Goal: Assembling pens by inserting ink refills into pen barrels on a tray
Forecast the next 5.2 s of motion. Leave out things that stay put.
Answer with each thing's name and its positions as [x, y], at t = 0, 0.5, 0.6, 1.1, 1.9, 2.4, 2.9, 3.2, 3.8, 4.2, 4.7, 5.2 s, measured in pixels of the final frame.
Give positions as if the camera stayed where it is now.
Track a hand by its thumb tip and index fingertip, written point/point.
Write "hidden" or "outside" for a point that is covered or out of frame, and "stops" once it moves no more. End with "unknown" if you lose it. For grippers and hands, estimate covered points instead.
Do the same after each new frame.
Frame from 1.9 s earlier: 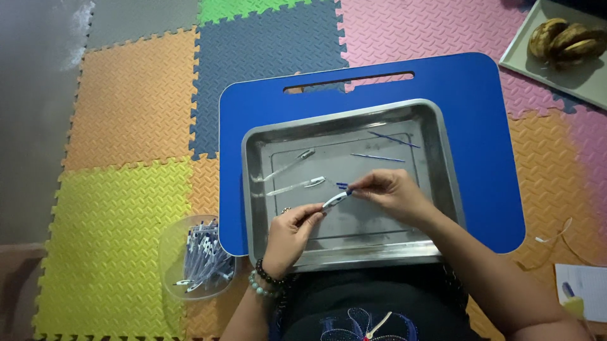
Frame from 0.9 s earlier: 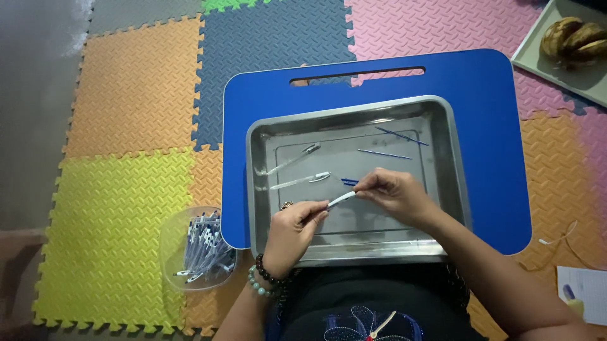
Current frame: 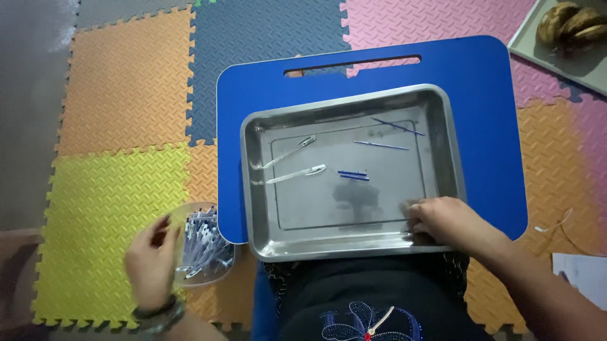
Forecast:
clear pen barrel with white clip: [297, 174] [304, 174] [316, 181] [337, 196] [318, 189] [317, 190] [323, 194] [314, 195] [322, 193] [328, 195] stops
thin blue ink refill: [381, 145] [381, 145] [381, 145] [381, 145] [352, 166] [355, 171] [329, 180] hidden hidden hidden hidden hidden
left hand: [178, 229]/[168, 217] [291, 185]/[302, 174] [305, 197]/[313, 185] [330, 210]/[335, 200] [310, 200]/[315, 191] [309, 202]/[314, 191] [314, 206]/[319, 198] [312, 204]/[317, 193] [315, 206]/[320, 196] [319, 207]/[324, 197] [322, 213]/[327, 203] [324, 211]/[329, 200]
right hand: [416, 233]/[412, 229] [387, 194]/[386, 190] [377, 182]/[379, 176] [361, 185]/[358, 178] [378, 165]/[378, 162] [381, 164]/[380, 165] [342, 169]/[335, 152] [365, 182]/[367, 178] [357, 174]/[356, 168] [355, 168]/[354, 162] [357, 172]/[355, 167] [347, 178]/[347, 175]

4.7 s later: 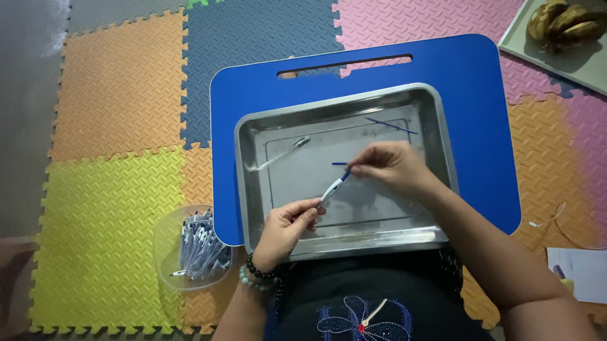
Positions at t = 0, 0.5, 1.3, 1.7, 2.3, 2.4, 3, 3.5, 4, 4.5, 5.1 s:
clear pen barrel with white clip: [327, 196] [327, 195] [325, 197] [328, 199] [326, 199] [326, 199] [167, 228] hidden hidden hidden hidden
clear pen barrel with white clip: [284, 153] [284, 153] [284, 153] [284, 153] [284, 153] [284, 153] [284, 153] [284, 154] [319, 171] [325, 180] [313, 177]
thin blue ink refill: [392, 125] [392, 125] [392, 125] [392, 125] [392, 125] [392, 125] [392, 125] [392, 125] [392, 125] [392, 125] [369, 143]
left hand: [317, 212]/[323, 201] [320, 210]/[324, 198] [319, 213]/[322, 200] [317, 216]/[323, 203] [316, 216]/[322, 203] [316, 216]/[321, 202] [166, 245]/[167, 239] [276, 168]/[280, 159] [309, 189]/[315, 175] [310, 202]/[321, 185] [306, 194]/[309, 182]
right hand: [352, 170]/[350, 165] [342, 176]/[342, 173] [340, 172]/[344, 174] [345, 184]/[342, 177] [341, 180]/[344, 179] [340, 176]/[346, 182] [300, 222]/[301, 223] [300, 215]/[299, 216] [356, 161]/[357, 155] [348, 166]/[348, 166] [394, 137]/[397, 138]

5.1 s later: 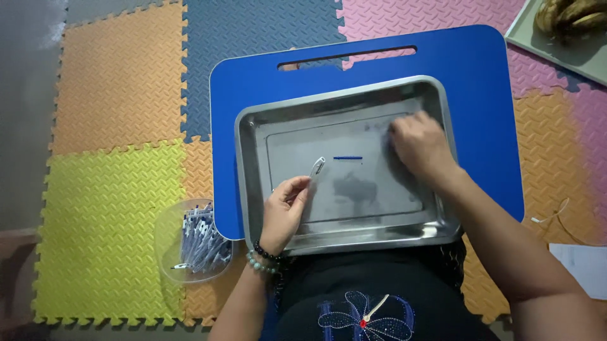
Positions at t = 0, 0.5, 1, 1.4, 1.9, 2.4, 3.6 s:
short blue pen tube: [348, 158] [348, 158] [348, 158] [336, 153] [333, 160] [338, 165] hidden
thin blue ink refill: [371, 138] [348, 156] [313, 166] hidden hidden hidden hidden
left hand: [306, 190]/[309, 178] [303, 189]/[308, 178] [306, 196]/[307, 183] [304, 193]/[306, 180] [301, 192]/[304, 181] [303, 199]/[311, 187] [301, 204]/[314, 192]
right hand: [396, 133]/[399, 134] [369, 150]/[369, 149] [348, 141]/[348, 133] [349, 155]/[350, 151] [346, 157]/[345, 152] [342, 163]/[346, 157] [341, 169]/[343, 167]

